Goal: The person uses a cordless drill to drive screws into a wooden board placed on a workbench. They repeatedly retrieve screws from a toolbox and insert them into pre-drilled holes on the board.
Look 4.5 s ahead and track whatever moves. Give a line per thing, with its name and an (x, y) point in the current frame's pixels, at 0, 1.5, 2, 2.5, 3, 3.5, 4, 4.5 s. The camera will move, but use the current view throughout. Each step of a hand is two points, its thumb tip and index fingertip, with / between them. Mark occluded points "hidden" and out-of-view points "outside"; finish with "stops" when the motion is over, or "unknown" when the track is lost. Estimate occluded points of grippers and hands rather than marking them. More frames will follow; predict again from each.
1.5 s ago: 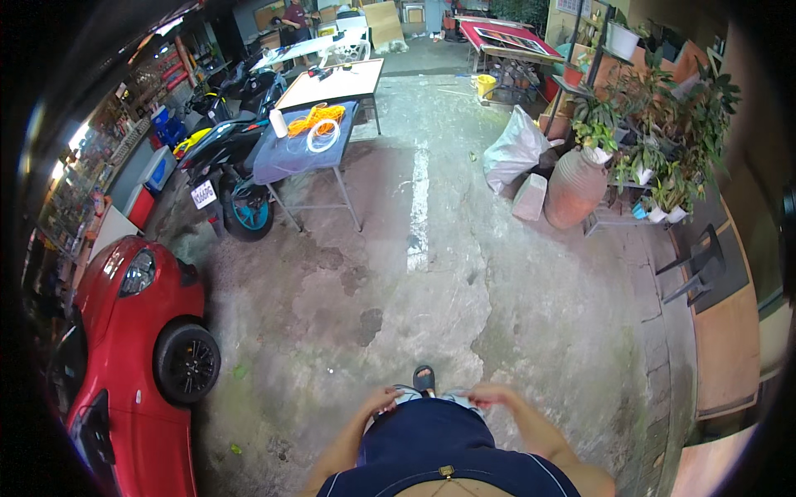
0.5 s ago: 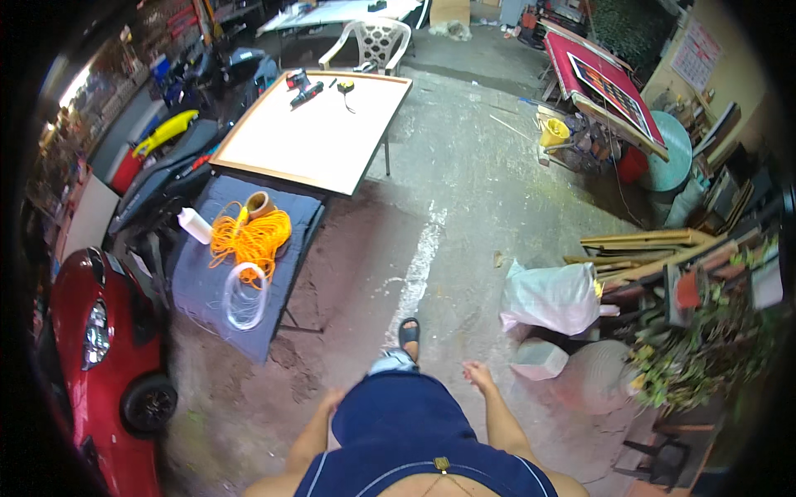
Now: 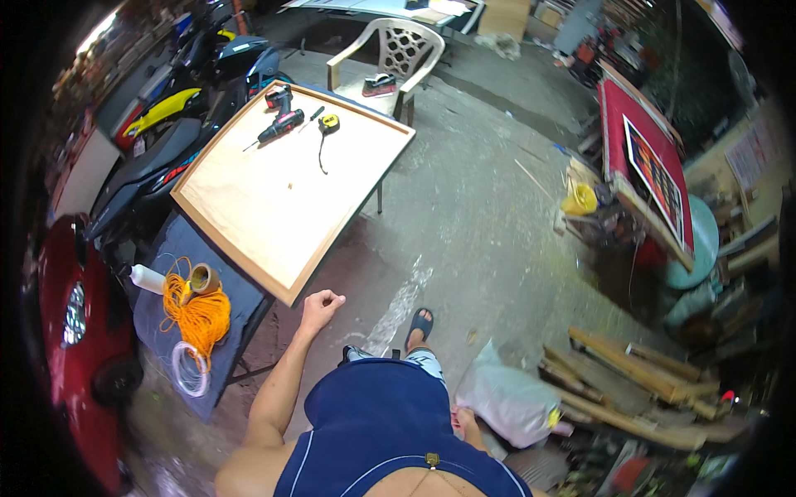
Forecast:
yellow and black tape measure: (328, 124) (328, 124) (327, 122) (328, 124) (335, 129) (218, 241) (198, 290) (200, 271)
left hand: (346, 298)/(340, 303) (337, 152)/(312, 152) (326, 148)/(310, 148) (329, 144)/(302, 144) (325, 147)/(311, 155) (222, 259)/(210, 269) (207, 303)/(190, 307) (214, 284)/(189, 292)
right hand: (453, 409)/(448, 412) (476, 145)/(481, 150) (477, 140)/(481, 145) (478, 137)/(481, 141) (467, 141)/(470, 146) (452, 147)/(457, 150) (448, 169)/(455, 173) (459, 170)/(464, 175)

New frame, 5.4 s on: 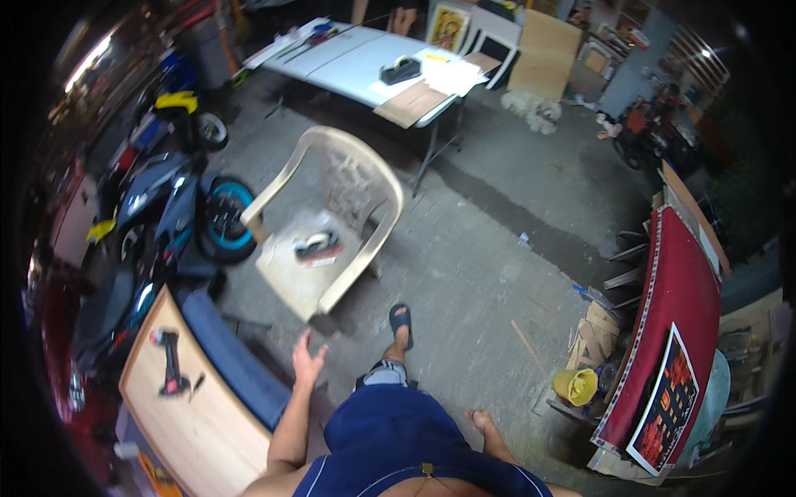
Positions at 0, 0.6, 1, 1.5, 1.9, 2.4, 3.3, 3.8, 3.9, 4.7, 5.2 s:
left hand: (324, 349)/(306, 332) (392, 225)/(386, 230) (438, 197)/(429, 209) (434, 251)/(445, 260) (472, 334)/(478, 342) (458, 370)/(457, 372) (650, 387)/(637, 394) (638, 395)/(639, 399) (636, 397)/(634, 401) (563, 295)/(550, 292) (502, 268)/(495, 272)
right hand: (473, 411)/(467, 415) (497, 290)/(495, 303) (515, 293)/(525, 298) (493, 153)/(499, 158) (452, 201)/(463, 202) (454, 237)/(462, 231) (485, 347)/(485, 346) (575, 420)/(571, 419) (590, 416)/(589, 416) (588, 355)/(584, 359) (594, 313)/(591, 318)

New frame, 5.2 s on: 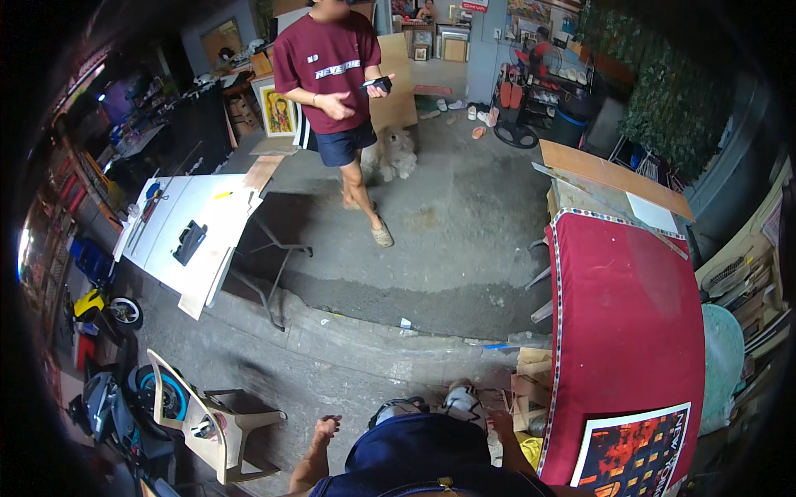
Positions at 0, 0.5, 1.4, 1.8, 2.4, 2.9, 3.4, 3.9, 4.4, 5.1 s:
New Yorker poster: (632, 457) (632, 457) (632, 457) (615, 486) (649, 484) (651, 486) (658, 486) (663, 490) (671, 493) outside
left hand: (339, 418)/(338, 420) (360, 394)/(362, 395) (510, 424)/(511, 421) (532, 484)/(536, 481) (586, 479)/(589, 484) (582, 482)/(582, 484) (585, 482)/(583, 484) (594, 485)/(590, 487) (601, 483)/(598, 487) outside
right hand: (486, 413)/(488, 415) (491, 373)/(490, 373) outside outside unknown

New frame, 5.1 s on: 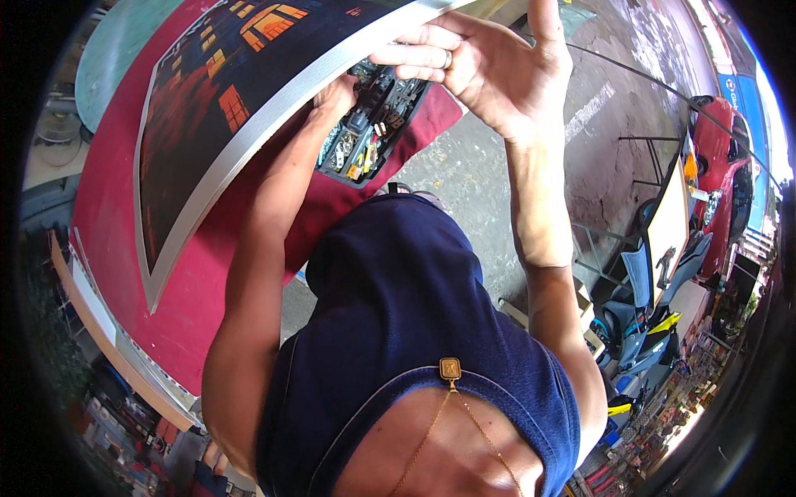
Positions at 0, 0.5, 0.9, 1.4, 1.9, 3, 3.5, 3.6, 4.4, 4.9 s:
New Yorker poster: (230, 87) (237, 84) (233, 109) (251, 126) (266, 125) (483, 94) (467, 225) stops
left hand: (354, 89)/(350, 80) (352, 90)/(345, 82) (337, 93)/(332, 90) (332, 99)/(328, 95) (343, 98)/(338, 96) (466, 172)/(471, 173) (629, 188)/(624, 192) (644, 204)/(641, 203) (661, 214)/(657, 216) (657, 218)/(657, 223)
right hand: outside/(413, 6) outside/(411, 7) outside/(423, 6) (532, 6)/(431, 13) (521, 1)/(430, 6) (453, 165)/(437, 155) (630, 204)/(630, 200) (645, 215)/(645, 212) (661, 247)/(661, 248) (654, 234)/(652, 235)

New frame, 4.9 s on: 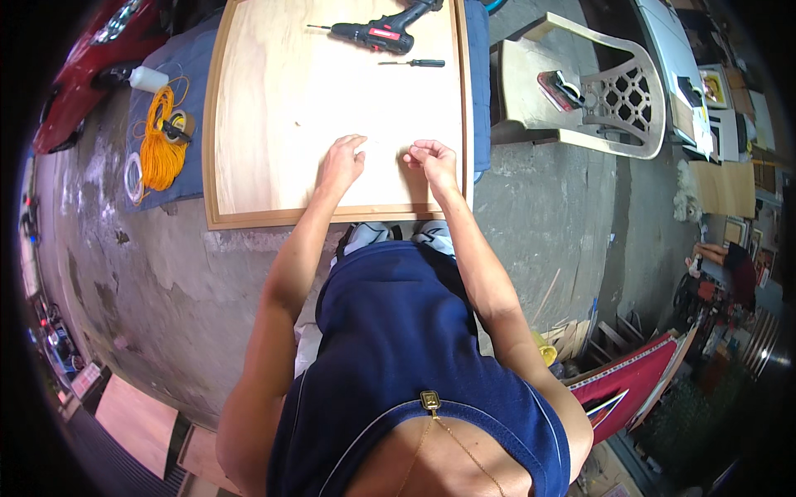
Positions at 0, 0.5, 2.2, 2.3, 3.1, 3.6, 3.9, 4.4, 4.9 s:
black and red cordless drill: (381, 31) (381, 31) (381, 31) (381, 31) (390, 30) (414, 116) (424, 281) (427, 332) (442, 305)
small metal hanger with screw: hidden hidden (370, 146) (364, 146) (270, 156) (296, 164) (296, 190) (303, 209) (313, 179)
left hand: (364, 151)/(364, 137) (354, 151)/(355, 138) (363, 152)/(365, 144) (358, 151)/(360, 144) (265, 155)/(268, 149) (291, 164)/(295, 157) (292, 188)/(295, 183) (301, 210)/(302, 205) (291, 240)/(291, 236)
right hand: (415, 148)/(414, 144) (411, 146)/(410, 140) (377, 146)/(374, 138) (371, 146)/(369, 138) (414, 35)/(389, 26) (434, 133)/(438, 119) (406, 293)/(422, 281) (406, 341)/(422, 328) (422, 323)/(432, 308)

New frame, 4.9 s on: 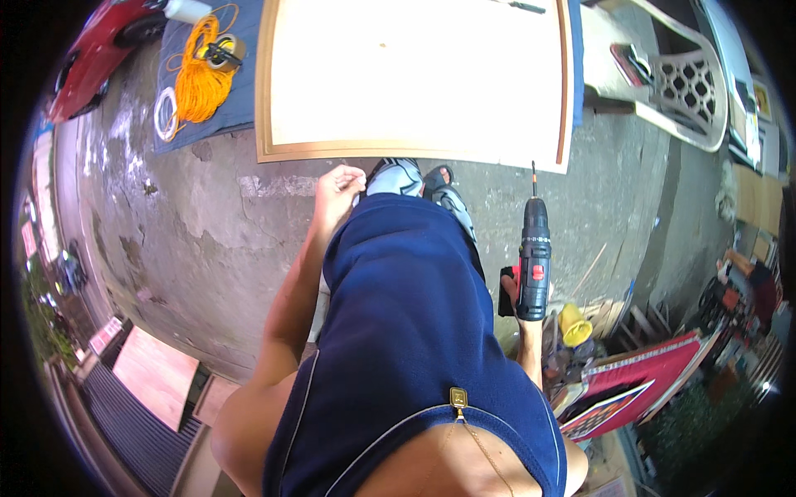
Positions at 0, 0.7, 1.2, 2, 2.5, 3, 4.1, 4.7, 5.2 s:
black and red cordless drill: (532, 263) (584, 193) (651, 143) (658, 29) outside outside outside stops
small metal hanger with screw: (396, 111) (416, 67) outside outside outside outside stops
left hand: (361, 180)/(362, 175) (412, 66)/(412, 63) outside outside outside outside outside stops
right hand: (505, 281)/(518, 266) (538, 227)/(555, 204) (623, 177)/(630, 160) (648, 71)/(649, 60) (636, 22)/(635, 19) (652, 35)/(648, 20) outside outside outside

